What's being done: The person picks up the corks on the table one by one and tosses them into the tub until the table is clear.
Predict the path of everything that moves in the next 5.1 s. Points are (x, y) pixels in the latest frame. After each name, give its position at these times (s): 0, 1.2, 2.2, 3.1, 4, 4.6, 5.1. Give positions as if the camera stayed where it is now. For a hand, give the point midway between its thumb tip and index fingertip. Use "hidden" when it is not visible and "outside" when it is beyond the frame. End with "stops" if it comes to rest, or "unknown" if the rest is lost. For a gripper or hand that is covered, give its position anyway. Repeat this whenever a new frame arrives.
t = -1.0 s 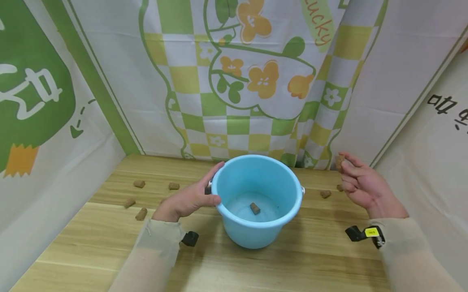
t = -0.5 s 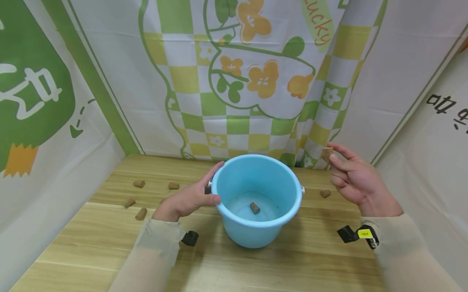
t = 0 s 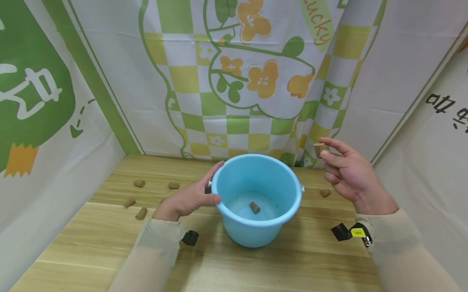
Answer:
brown cork: (320, 150) (294, 158) (285, 164) (238, 206) stops
right hand: (312, 146) (285, 155) (276, 165) (284, 157) (335, 143) (353, 183) (350, 189)

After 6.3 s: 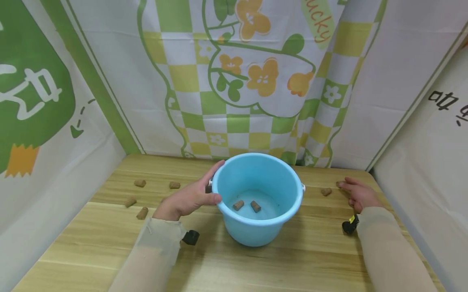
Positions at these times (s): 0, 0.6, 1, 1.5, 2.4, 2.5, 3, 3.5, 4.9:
brown cork: (341, 185) (340, 185) (341, 186) (344, 185) (358, 182) (360, 182) (349, 150) (325, 139) (295, 152)

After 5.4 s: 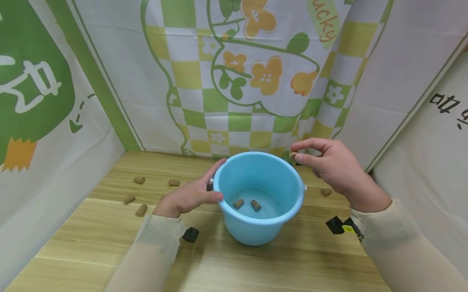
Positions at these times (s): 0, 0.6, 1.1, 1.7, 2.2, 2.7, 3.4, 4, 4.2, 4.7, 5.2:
brown cork: (293, 155) (249, 197) stops
right hand: (284, 154) (284, 151) (289, 148) (310, 139) (332, 150) (337, 174) (329, 184) (315, 186) (315, 187) (318, 185) (322, 184)

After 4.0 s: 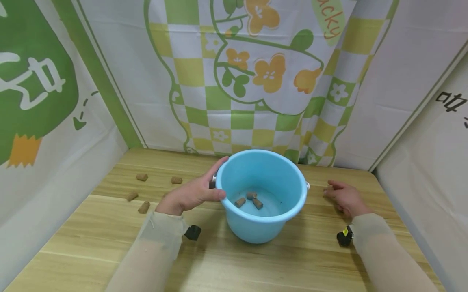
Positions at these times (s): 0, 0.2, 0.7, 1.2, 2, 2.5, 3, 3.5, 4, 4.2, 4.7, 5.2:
brown cork: (328, 191) (328, 191) (331, 189) (335, 189) (345, 177) (343, 170) (335, 159) (326, 147) (316, 145) (311, 148) (303, 154) (295, 159)
right hand: (318, 185) (318, 186) (321, 184) (325, 183) (337, 171) (335, 162) (327, 153) (320, 144) (307, 145) (303, 148) (293, 153) (286, 159)

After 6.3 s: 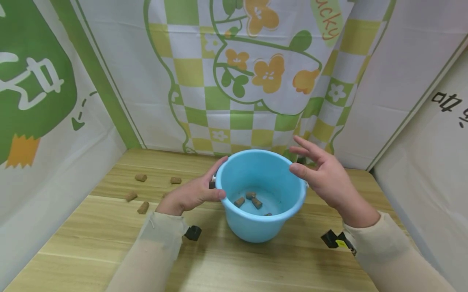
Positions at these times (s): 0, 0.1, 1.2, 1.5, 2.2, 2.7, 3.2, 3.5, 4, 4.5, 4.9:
left hand: (221, 173) (221, 173) (221, 173) (221, 173) (221, 173) (221, 173) (221, 173) (220, 173) (214, 174) (176, 161) (142, 165)
right hand: (282, 152) (283, 151) (293, 146) (295, 147) (281, 174) (282, 178) (282, 183) stops

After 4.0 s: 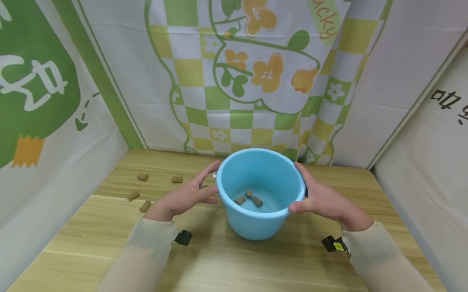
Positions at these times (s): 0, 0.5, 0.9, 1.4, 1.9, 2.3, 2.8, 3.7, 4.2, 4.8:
brown cork: (133, 195) (133, 195) (133, 195) (133, 195) (133, 195) (133, 195) (133, 195) (134, 194) (130, 190) (128, 178)
left hand: (214, 172) (176, 160) (143, 164) (123, 180) (122, 191) (124, 193) (130, 190) (132, 190) (124, 184) (122, 170)

